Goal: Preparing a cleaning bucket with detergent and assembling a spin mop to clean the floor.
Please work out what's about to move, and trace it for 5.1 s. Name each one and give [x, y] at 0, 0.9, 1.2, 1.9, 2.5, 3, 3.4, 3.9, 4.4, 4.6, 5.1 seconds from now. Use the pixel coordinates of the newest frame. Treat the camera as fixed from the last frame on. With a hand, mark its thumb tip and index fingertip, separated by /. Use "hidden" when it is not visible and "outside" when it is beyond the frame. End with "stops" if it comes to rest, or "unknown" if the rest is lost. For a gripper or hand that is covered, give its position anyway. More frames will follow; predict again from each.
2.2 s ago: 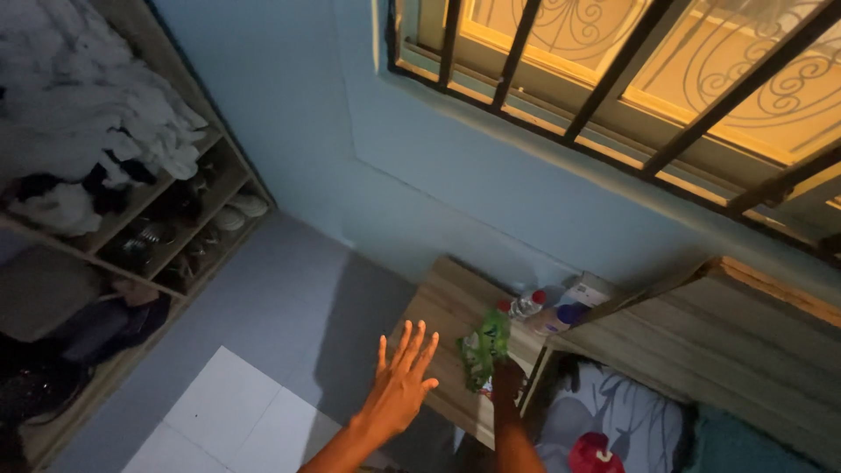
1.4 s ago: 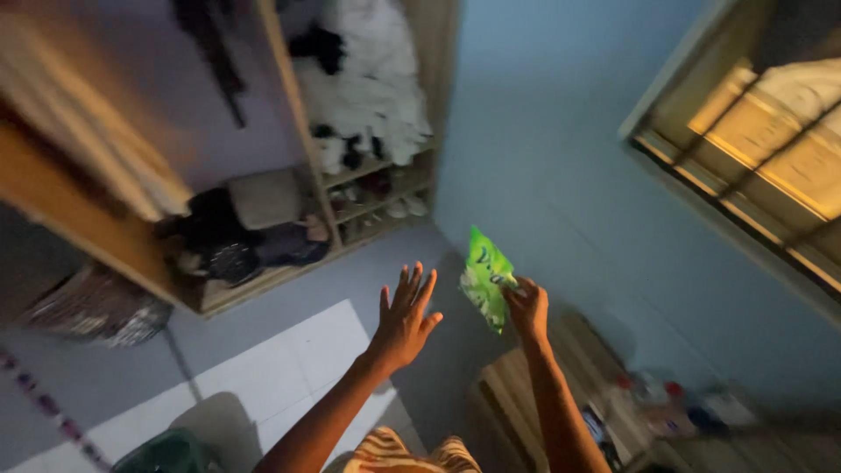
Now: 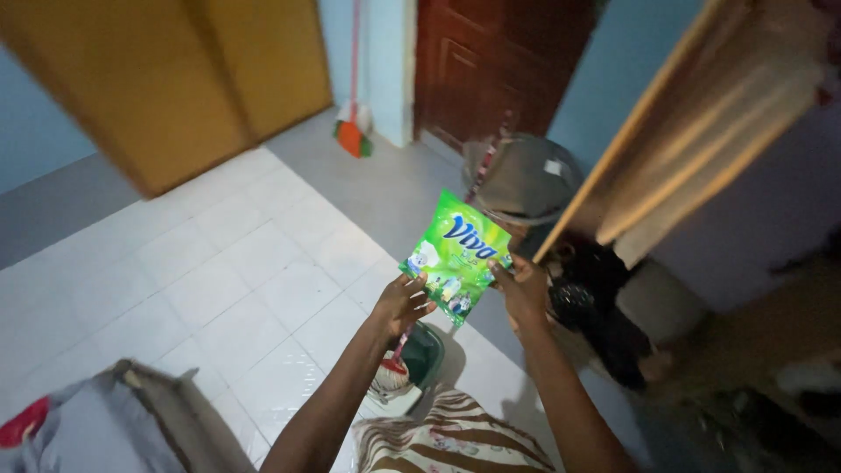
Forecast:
green Viva detergent pouch: [457, 256] [435, 222] [421, 247] [432, 264] [433, 301] [429, 332] [430, 340] [420, 340] [419, 343] [418, 346] [414, 351]
left hand: [425, 275]/[427, 275] [414, 253]/[419, 253] [411, 268]/[408, 261] [375, 315]/[386, 308] [358, 359]/[367, 347] [362, 390]/[375, 374] [370, 401]/[382, 387] [375, 402]/[390, 390] [382, 404]/[396, 391] [385, 404]/[396, 391] [390, 408]/[402, 398]
right hand: [487, 264]/[489, 255] [446, 249]/[428, 259] [435, 263]/[416, 272] [450, 291]/[437, 277] [450, 311]/[446, 302] [439, 338]/[438, 337] [435, 347]/[436, 348] [426, 346]/[428, 346] [426, 345]/[419, 342] [429, 344]/[420, 344] [421, 353]/[418, 347]

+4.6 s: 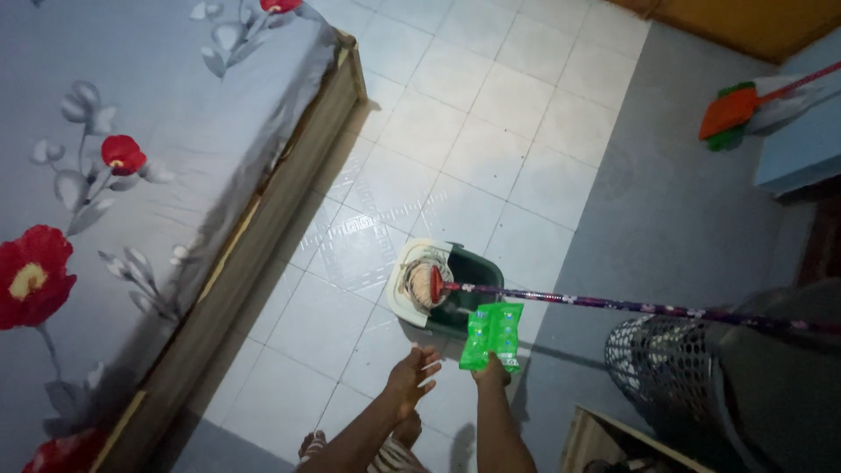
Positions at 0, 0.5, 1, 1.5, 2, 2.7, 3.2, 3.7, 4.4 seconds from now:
green Viva detergent pouch: [491, 338] [483, 336] [484, 329] [487, 320] [492, 318] [494, 319] [492, 318] [496, 323] [488, 317]
left hand: [416, 348]/[434, 351] [414, 358]/[430, 362] [415, 362]/[430, 366] [418, 361]/[433, 368] [419, 364]/[433, 370] [417, 365]/[431, 371] stops
right hand: [499, 351]/[494, 338] [485, 345]/[490, 337] [480, 341]/[487, 337] [485, 333]/[498, 330] stops

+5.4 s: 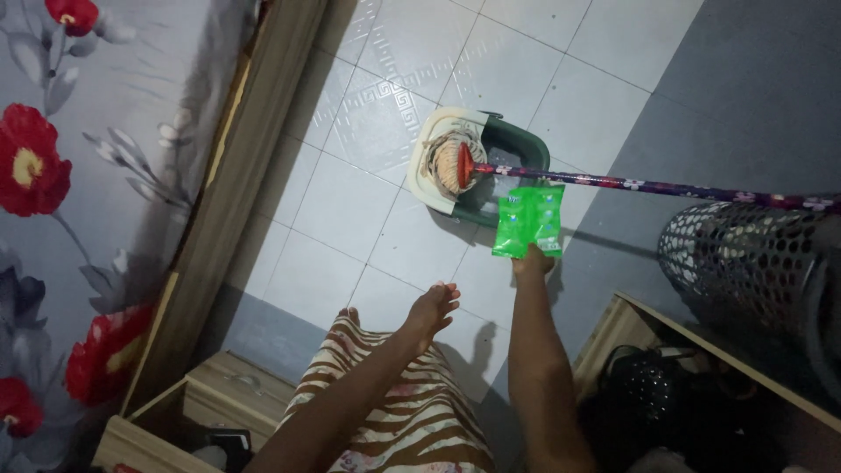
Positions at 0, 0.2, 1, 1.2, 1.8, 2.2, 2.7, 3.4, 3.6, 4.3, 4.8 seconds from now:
green Viva detergent pouch: [530, 221] [528, 227] [529, 242] [532, 247] [493, 286] [504, 255] [476, 265] [253, 372] [185, 426] outside outside
left hand: [441, 284]/[456, 287] [439, 284]/[455, 288] [455, 289]/[460, 287] [463, 294]/[461, 285] [474, 261]/[477, 250] [474, 257]/[476, 256] [425, 309]/[431, 294] [177, 459]/[173, 456] outside outside outside
right hand: [531, 238]/[540, 230] [531, 244]/[535, 236] [527, 249]/[516, 243] [528, 247]/[513, 245] [496, 275]/[471, 275] [549, 258]/[523, 256] [493, 277]/[485, 256] [291, 361]/[284, 347] [217, 413]/[211, 399] outside outside

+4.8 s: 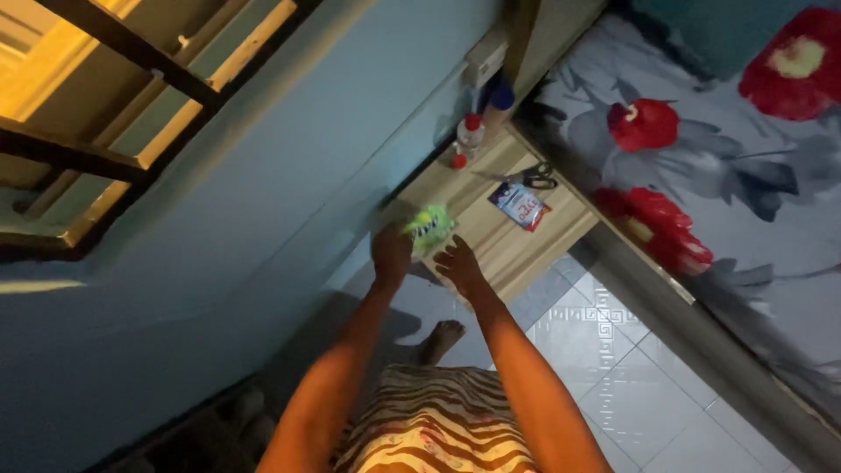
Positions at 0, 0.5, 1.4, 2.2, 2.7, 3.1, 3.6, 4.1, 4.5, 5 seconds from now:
green Viva detergent pouch: [428, 230] [405, 203] [397, 205] [404, 202] stops
red and blue Hypo bleach sachet: [519, 205] [519, 205] [519, 205] [518, 220] [503, 256] [497, 250] [486, 250] [490, 251] [508, 261] [608, 348]
black-handled scissors: [528, 177] [528, 177] [528, 177] [528, 177] [528, 177] [528, 177] [541, 188] [530, 207] [524, 291] [598, 422]
left hand: [409, 235]/[404, 227] [390, 212]/[383, 203] [403, 238]/[388, 215] [503, 265]/[495, 238] [502, 264]/[506, 228] [495, 252]/[492, 247] [493, 246]/[487, 238] [495, 248]/[492, 243] [514, 260]/[514, 256] [631, 350]/[632, 365]
right hand: [451, 245]/[451, 238] [398, 238]/[408, 209] [457, 251]/[466, 233] [530, 227]/[546, 213] [515, 247]/[517, 244] [504, 236]/[504, 222] [565, 187]/[561, 165] [551, 206]/[567, 185] [534, 305]/[535, 305] [599, 461]/[609, 446]

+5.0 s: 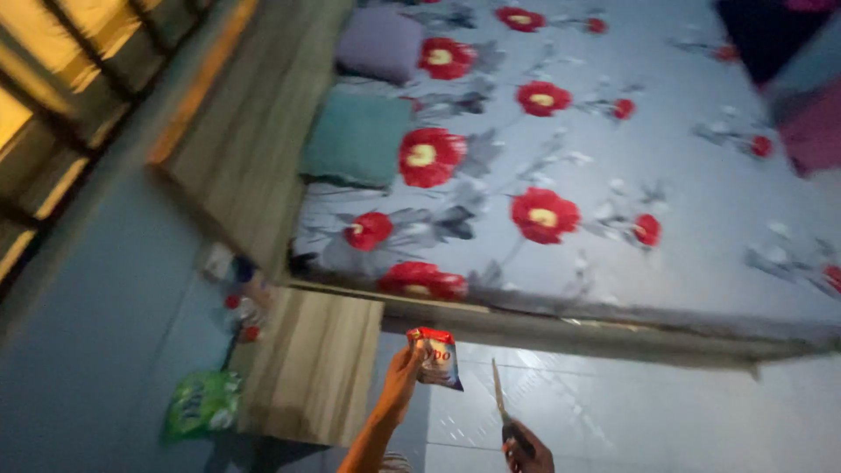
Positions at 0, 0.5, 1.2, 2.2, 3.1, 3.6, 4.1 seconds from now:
red and blue Hypo bleach sachet: [436, 357] [615, 406] outside outside outside outside [596, 404]
black-handled scissors: [506, 415] outside outside outside outside outside [613, 415]
left hand: [419, 345]/[432, 354] [605, 367]/[608, 381] outside outside outside outside [590, 381]/[592, 381]
right hand: [509, 439]/[510, 422] outside outside outside outside outside outside/[650, 425]

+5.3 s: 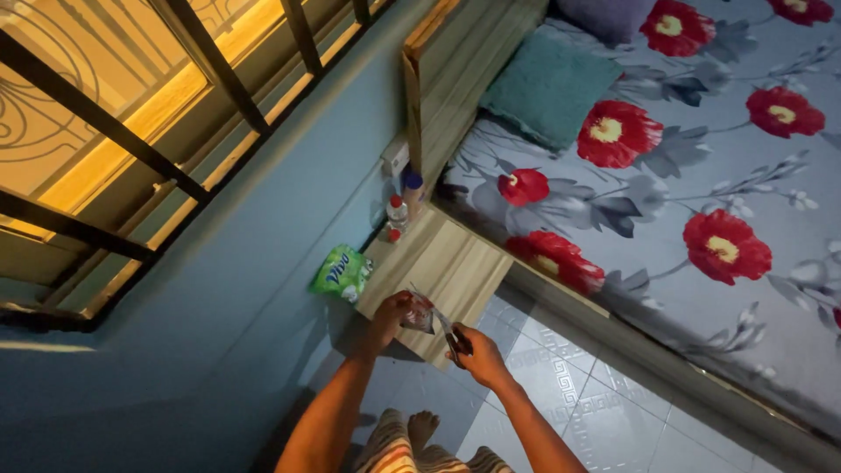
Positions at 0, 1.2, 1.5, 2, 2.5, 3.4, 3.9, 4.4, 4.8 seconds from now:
red and blue Hypo bleach sachet: [417, 313] [396, 298] [394, 296] [455, 308] [442, 298] [395, 302] [396, 305] [443, 314] [555, 387]
black-handled scissors: [447, 327] [423, 313] [444, 312] [499, 337] [513, 358] [444, 289] [441, 289] [437, 305] [437, 305]
left hand: [415, 299]/[417, 300] [396, 285]/[399, 287] [388, 286]/[394, 286] [442, 291]/[448, 289] [428, 285]/[435, 286] [379, 292]/[386, 294] [377, 293]/[385, 295] [433, 296]/[440, 299] [555, 355]/[561, 367]
right hand: [446, 352]/[454, 324] [420, 331]/[426, 310] [436, 334]/[440, 312] [487, 352]/[496, 331] [505, 376]/[511, 357] [447, 318]/[447, 312] [445, 309]/[444, 306] [480, 328]/[459, 318] [582, 418]/[547, 383]

